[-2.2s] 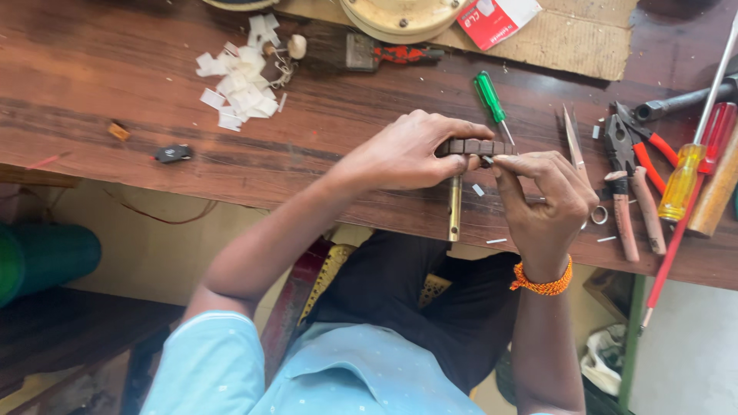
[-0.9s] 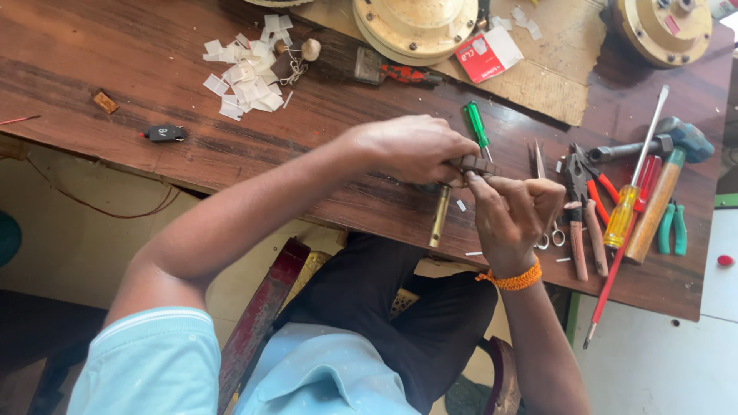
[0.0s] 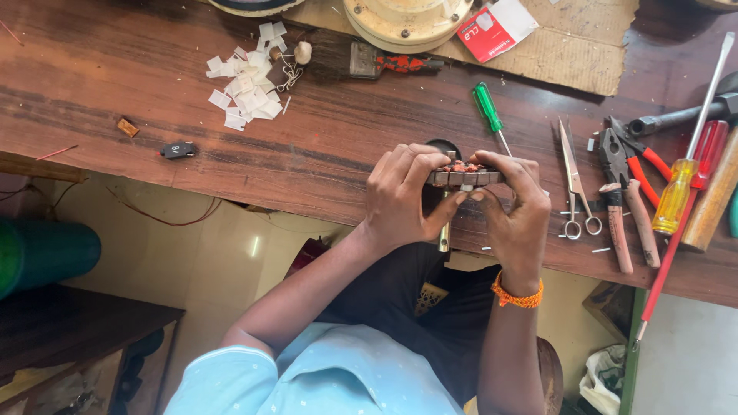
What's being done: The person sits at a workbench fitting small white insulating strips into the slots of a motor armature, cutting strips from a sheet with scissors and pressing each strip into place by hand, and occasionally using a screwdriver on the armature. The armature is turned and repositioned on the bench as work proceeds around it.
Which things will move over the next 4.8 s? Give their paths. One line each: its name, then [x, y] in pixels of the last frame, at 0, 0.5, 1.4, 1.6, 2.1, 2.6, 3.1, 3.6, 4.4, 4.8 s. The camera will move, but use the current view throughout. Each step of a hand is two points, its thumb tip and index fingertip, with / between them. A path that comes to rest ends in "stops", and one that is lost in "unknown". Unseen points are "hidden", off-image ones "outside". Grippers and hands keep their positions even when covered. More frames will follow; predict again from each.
motor armature with copper windings and shaft: [465, 176] [456, 188] [452, 193] [452, 192] [459, 192] [467, 167] [463, 169] stops
small green-handled screwdriver: [492, 119] [492, 119] [492, 119] [492, 119] [492, 119] [554, 113] [539, 223] [535, 221] [498, 233] [524, 236]
left hand: [463, 192]/[445, 158] [461, 210]/[440, 179] [455, 227]/[438, 199] [456, 223]/[437, 196] [437, 217]/[449, 186] [445, 189]/[466, 167] [443, 193]/[470, 156] [450, 193]/[476, 156] [455, 196]/[485, 158] [454, 195]/[473, 157]
right hand: [462, 188]/[482, 151] [460, 206]/[472, 181] [459, 225]/[470, 199] [458, 217]/[468, 196] [530, 177]/[523, 154] [534, 130]/[549, 99] [526, 218]/[556, 213] [517, 210]/[546, 209] [480, 216]/[500, 213] [521, 229]/[526, 217]

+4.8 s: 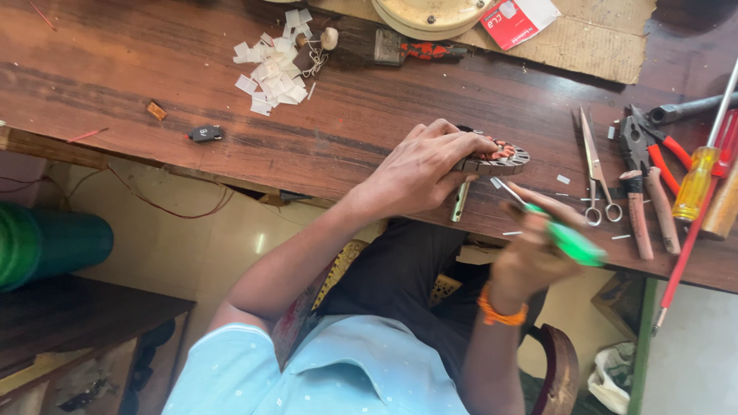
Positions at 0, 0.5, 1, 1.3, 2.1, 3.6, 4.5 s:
small green-handled screwdriver: [545, 221] [537, 115] stops
steel scissors: [595, 167] [587, 145] [601, 169] [597, 169] [592, 237] [507, 292] [582, 171]
small white insulating strip: hidden hidden hidden hidden [349, 119] [482, 236] [472, 247]
left hand: [475, 181]/[496, 143] [479, 190]/[488, 149] [300, 105]/[299, 86] [288, 70]/[289, 61] [334, 115]/[349, 101] [481, 228]/[488, 226] [464, 247]/[465, 244]
right hand: [545, 212]/[547, 202] [562, 159]/[565, 158] [598, 205]/[599, 216] [603, 211]/[605, 208] [587, 283]/[624, 244] [480, 326]/[475, 294] [472, 250]/[479, 236]

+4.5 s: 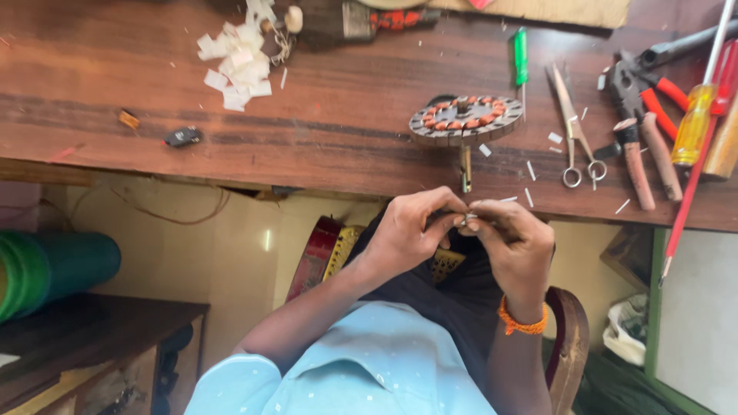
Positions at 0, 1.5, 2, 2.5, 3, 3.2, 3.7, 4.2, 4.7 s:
small white insulating strip: [468, 219] [421, 180] [457, 191] [460, 200] [452, 179] [459, 178] [473, 218] [455, 231] [550, 185]
left hand: [460, 220]/[461, 216] [418, 184]/[421, 176] [445, 198]/[452, 190] [451, 204]/[458, 194] [439, 183]/[442, 175] [449, 188]/[452, 179] [463, 238]/[476, 210] [458, 237]/[452, 227] [457, 137]/[503, 82]
right hand: [469, 222]/[474, 207] [432, 186]/[433, 181] [463, 193]/[471, 185] [461, 203]/[470, 201] [455, 183]/[459, 170] [464, 177]/[466, 170] [479, 214]/[476, 212] [458, 233]/[454, 232] [549, 175]/[557, 177]

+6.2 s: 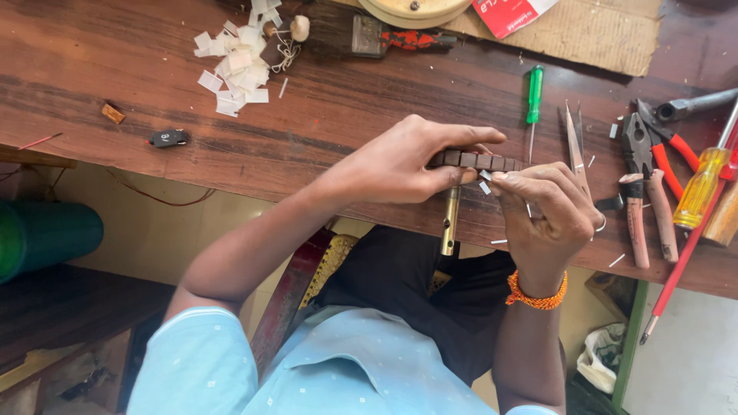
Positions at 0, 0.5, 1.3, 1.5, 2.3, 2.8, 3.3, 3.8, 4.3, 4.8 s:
motor armature with copper windings and shaft: [475, 161] [477, 169] [486, 167] [488, 167] [498, 157] [488, 149] [482, 146] [478, 141] [468, 140] [458, 165]
small white insulating strip: [487, 175] [487, 184] [500, 180] [503, 178] [511, 165] [498, 157] [494, 157] [486, 152] [475, 165] [464, 177]
left hand: [469, 179]/[503, 137] [478, 187]/[493, 160] [484, 184]/[494, 163] [487, 183]/[492, 163] [500, 175]/[494, 160] [486, 171]/[490, 155] [479, 172]/[483, 154] [476, 170]/[476, 154] [465, 167]/[480, 135] [449, 189]/[466, 140]
right hand: [494, 176]/[505, 175] [495, 187]/[502, 183] [517, 194]/[507, 182] [519, 197]/[509, 182] [518, 184]/[507, 168] [509, 170]/[502, 159] [504, 165]/[494, 154] [503, 178]/[496, 155] [493, 175]/[483, 150] [461, 182]/[485, 136]

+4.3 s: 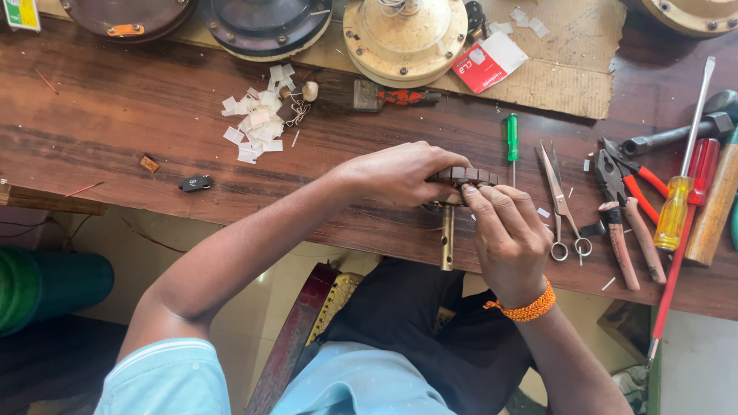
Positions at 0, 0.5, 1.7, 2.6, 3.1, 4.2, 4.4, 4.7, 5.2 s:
motor armature with copper windings and shaft: [458, 178] [449, 198] [457, 209] [450, 227] [450, 231] [450, 214] [449, 211] [446, 196] [430, 201]
small white insulating strip: [464, 198] [456, 209] [461, 220] hidden hidden hidden hidden hidden hidden
left hand: [457, 201]/[469, 173] [443, 220]/[455, 176] [459, 222]/[447, 195] [455, 255]/[439, 221] [455, 260]/[439, 229] [437, 229]/[466, 198] [441, 224]/[460, 201] [445, 210]/[459, 179] [423, 215]/[438, 188]
right hand: [482, 207]/[471, 184] [454, 213]/[471, 172] [465, 212]/[470, 190] [469, 239]/[478, 216] [466, 249]/[476, 229] [464, 226]/[475, 168] [452, 221]/[468, 171] [454, 206]/[465, 163] [437, 213]/[447, 183]

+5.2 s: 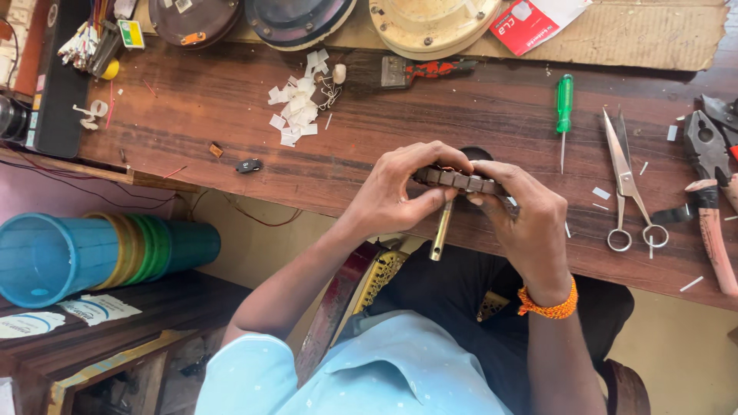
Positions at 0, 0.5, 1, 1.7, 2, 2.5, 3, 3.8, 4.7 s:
motor armature with copper windings and shaft: [458, 180] [479, 175] [484, 173] [485, 166] [486, 176] [473, 176] [475, 194] [469, 192] [486, 169]
small green-handled screwdriver: [564, 122] [564, 122] [642, 172] [520, 212] [523, 224] [574, 276] [571, 127] [536, 118] [632, 170]
left hand: [449, 195]/[464, 166] [477, 190]/[486, 145] [484, 184]/[489, 156] [480, 176]/[482, 150] [483, 187]/[485, 165] [470, 186]/[476, 164] [466, 217]/[479, 195] [465, 216]/[467, 192] [478, 190]/[484, 167]
right hand: [467, 192]/[477, 160] [579, 127]/[560, 111] [640, 181]/[646, 158] [518, 206]/[515, 183] [518, 218]/[519, 197] [573, 263]/[552, 241] [578, 119]/[552, 108] [523, 122]/[518, 118] [607, 178]/[663, 148]

